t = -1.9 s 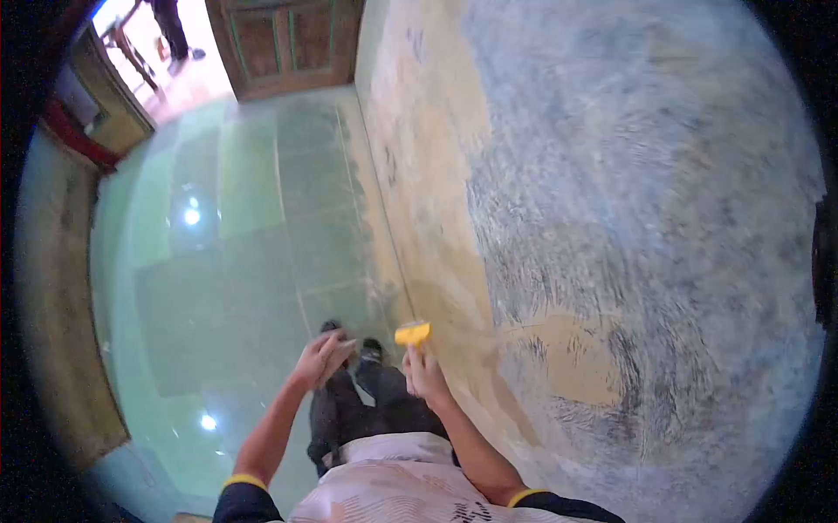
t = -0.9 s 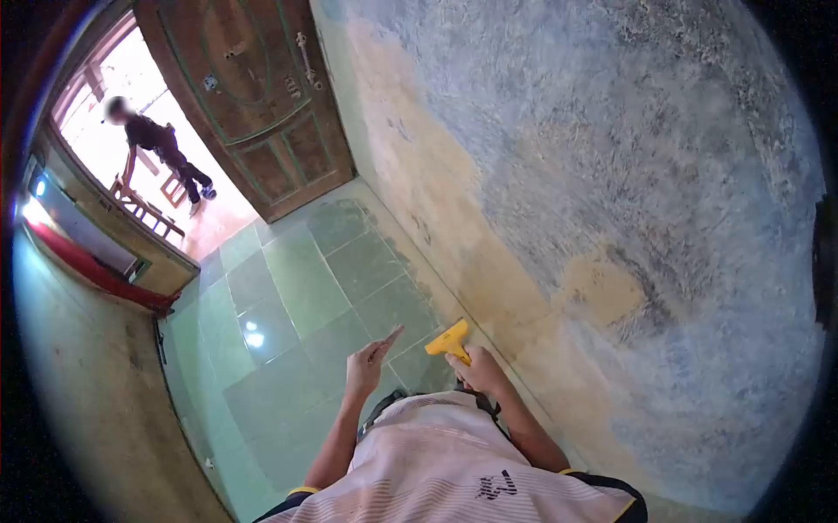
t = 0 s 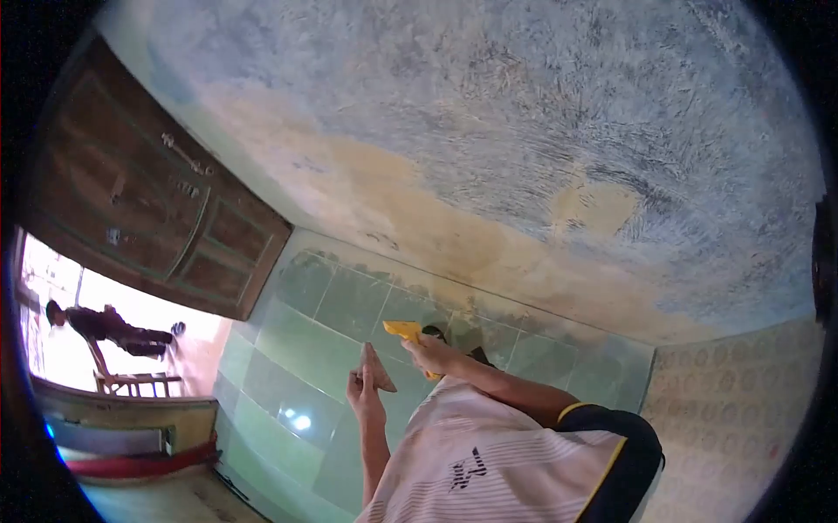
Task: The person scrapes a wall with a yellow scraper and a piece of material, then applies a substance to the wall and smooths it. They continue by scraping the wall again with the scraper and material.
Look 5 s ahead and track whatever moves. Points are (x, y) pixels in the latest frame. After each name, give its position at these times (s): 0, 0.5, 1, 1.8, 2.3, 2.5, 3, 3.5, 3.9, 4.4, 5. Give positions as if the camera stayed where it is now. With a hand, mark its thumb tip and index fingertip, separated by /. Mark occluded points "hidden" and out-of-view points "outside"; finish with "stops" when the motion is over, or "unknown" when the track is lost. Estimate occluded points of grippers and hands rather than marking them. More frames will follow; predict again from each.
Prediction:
yellow scraper: (407, 333) (467, 227) (506, 221) (534, 207) (536, 209) (531, 206) (537, 206) (545, 211) (541, 208) (547, 219) (544, 219)
folded piece of sandpaper: (376, 370) (351, 248) (416, 197) (493, 197) hidden hidden hidden hidden hidden hidden hidden
left hand: (363, 367)/(370, 372) (347, 237)/(347, 240) (427, 206)/(430, 203) (496, 212)/(503, 200) (531, 192)/(527, 222) (524, 187)/(522, 216) (534, 192)/(530, 216) (529, 191)/(528, 219) (538, 195)/(531, 217) (543, 210)/(529, 224) (539, 210)/(524, 227)
right hand: (403, 340)/(407, 353) (465, 233)/(452, 237) (499, 221)/(518, 223) (526, 210)/(545, 223) (524, 212)/(546, 221) (523, 212)/(546, 220) (529, 212)/(549, 220) (536, 216)/(553, 225) (534, 215)/(551, 223) (541, 225)/(554, 232) (533, 222)/(547, 230)

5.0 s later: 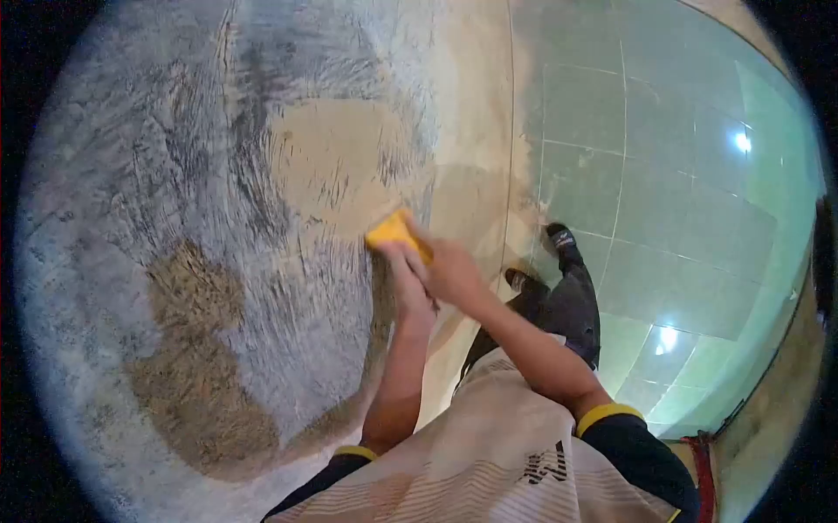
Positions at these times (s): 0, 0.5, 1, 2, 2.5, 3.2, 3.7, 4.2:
yellow scraper: (392, 230) (393, 230) (369, 260) (372, 250) (374, 249) stops
left hand: (381, 247)/(415, 244) (380, 247)/(404, 244) (350, 279)/(390, 247) (362, 273)/(396, 243) (372, 262)/(405, 234) unknown
right hand: (402, 256)/(407, 220) (400, 254)/(407, 221) (382, 277)/(385, 238) (383, 270)/(386, 234) (387, 270)/(386, 241) (386, 269)/(388, 242) (392, 263)/(393, 236) (393, 263)/(394, 238)

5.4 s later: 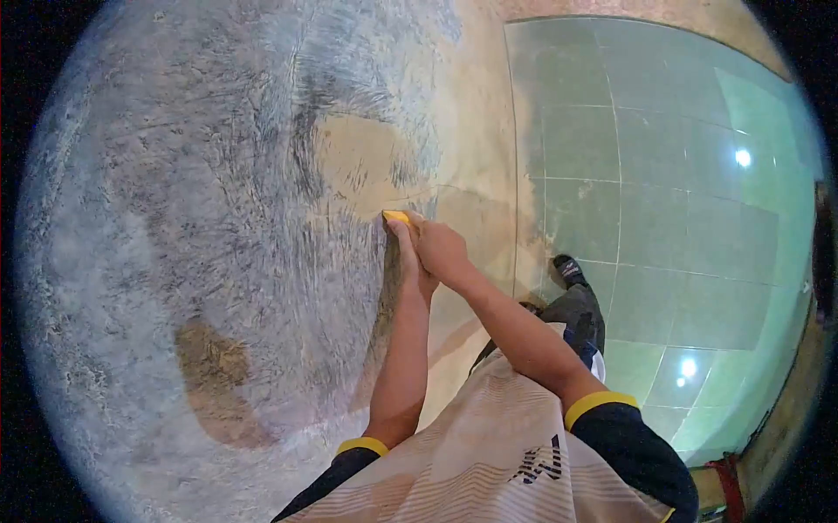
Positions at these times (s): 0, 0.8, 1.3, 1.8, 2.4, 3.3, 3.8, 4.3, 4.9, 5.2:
yellow scraper: (395, 217) (400, 216) (401, 213) (401, 214) (414, 210) (383, 222) (386, 222) (433, 233) (435, 272) (476, 254)
folded piece of sandpaper: hidden hidden hidden hidden hidden hidden hidden (378, 279) (373, 313) (403, 310)
left hand: (388, 221)/(417, 207) (392, 222)/(426, 210) (392, 216)/(428, 207) (388, 220)/(424, 205) (405, 211)/(439, 208) (376, 230)/(410, 213) (376, 231)/(414, 214) (379, 267)/(406, 249) (399, 301)/(396, 300) (425, 302)/(429, 312)
right hand: (406, 225)/(410, 215) (411, 222)/(414, 220) (413, 221)/(417, 223) (412, 223)/(418, 225) (426, 219)/(430, 229) (393, 232)/(405, 238) (397, 232)/(406, 237) (443, 254)/(468, 199) (452, 298)/(453, 248) (493, 274)/(498, 245)

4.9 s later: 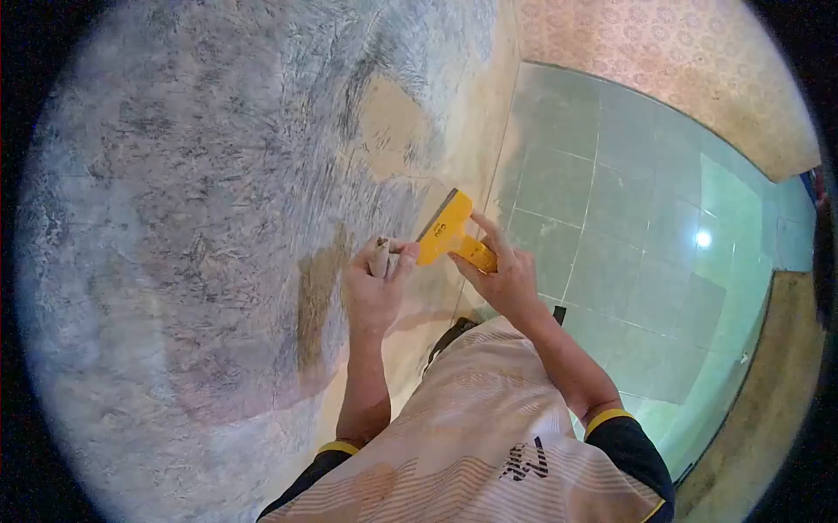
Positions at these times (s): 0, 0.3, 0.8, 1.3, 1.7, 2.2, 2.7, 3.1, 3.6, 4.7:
yellow scraper: (448, 233) (471, 237) (446, 237) (436, 266) (415, 211) (409, 217) (414, 209) (422, 201) (422, 205) (427, 195)
folded piece of sandpaper: (380, 258) (394, 271) (417, 288) (416, 300) (410, 282) (410, 247) (412, 246) (424, 231) (423, 229) hidden
left hand: (411, 250)/(406, 250) (418, 267)/(418, 279) (434, 286)/(437, 293) (405, 280)/(420, 279) (388, 280)/(411, 264) (389, 226)/(405, 221) (396, 223)/(410, 222) (406, 209)/(427, 206) (410, 207)/(423, 206) (420, 197)/(421, 200)
right hand: (455, 261)/(473, 214) (482, 258)/(491, 234) (449, 250)/(456, 238) (435, 281)/(445, 261) (417, 235)/(425, 212) (419, 230)/(424, 209) (426, 221)/(430, 201) (430, 215)/(433, 199) (432, 215)/(434, 199) (437, 206)/(438, 193)

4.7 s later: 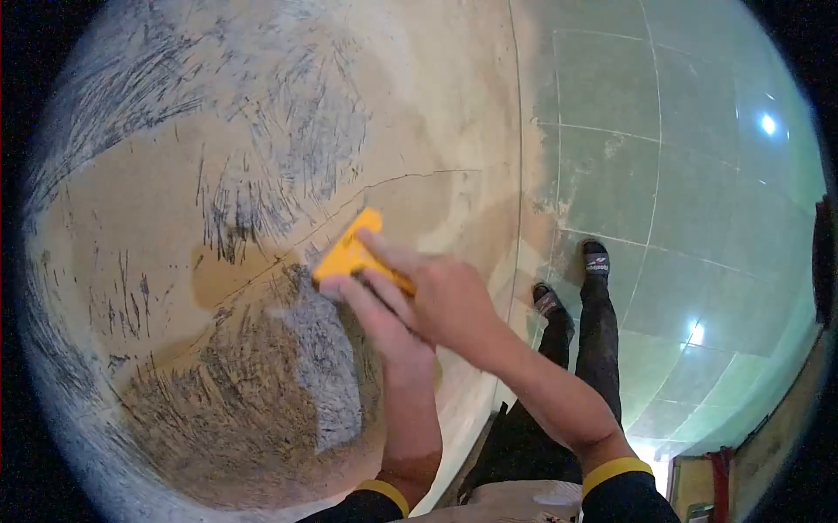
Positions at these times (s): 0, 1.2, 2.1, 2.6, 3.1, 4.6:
yellow scraper: (348, 254) (340, 260) (341, 257) (330, 267) (318, 273) (344, 259)
left hand: (324, 284)/(355, 251) (307, 292)/(338, 267) (309, 283)/(350, 252) (305, 296)/(318, 271) (288, 305)/(325, 268) (317, 278)/(348, 261)
right hand: (376, 278)/(374, 236) (360, 291)/(362, 245) (361, 284)/(362, 238) (363, 289)/(360, 237) (343, 305)/(341, 257) (361, 286)/(361, 237)

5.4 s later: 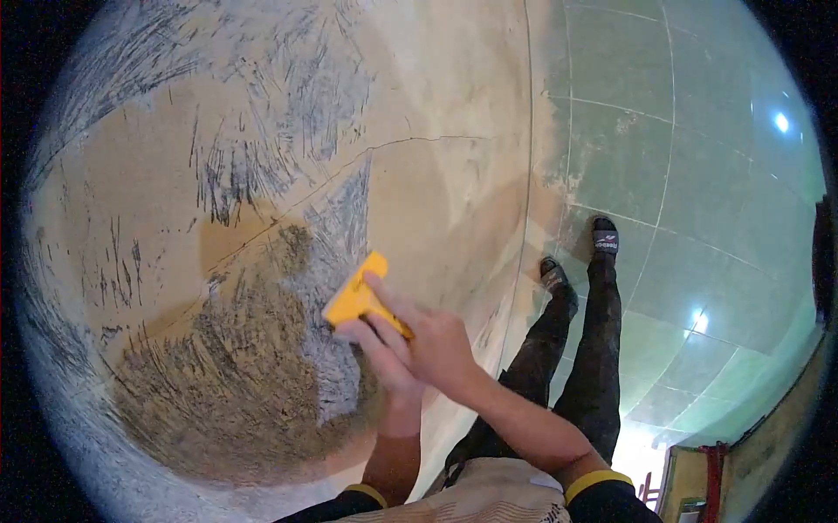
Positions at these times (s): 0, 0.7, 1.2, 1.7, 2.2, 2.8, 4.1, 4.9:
yellow scraper: (356, 295) (361, 294) (356, 287) (357, 278) (356, 298) (358, 297) (353, 267) (358, 224)
folded piece of sandpaper: (343, 336) (348, 335) (343, 328) (343, 324) (339, 337) (344, 339) (335, 312) (341, 268)
left hand: (347, 327)/(373, 307) (358, 316)/(367, 305) (336, 315)/(369, 292) (338, 309)/(363, 292) (343, 326)/(375, 301) (340, 314)/(362, 292) (332, 281)/(361, 260) (338, 251)/(354, 243)
right hand: (379, 321)/(381, 270) (385, 326)/(383, 282) (376, 317)/(373, 270) (378, 306)/(381, 255) (375, 328)/(376, 280) (376, 323)/(374, 273) (371, 286)/(372, 237) (379, 256)/(380, 205)

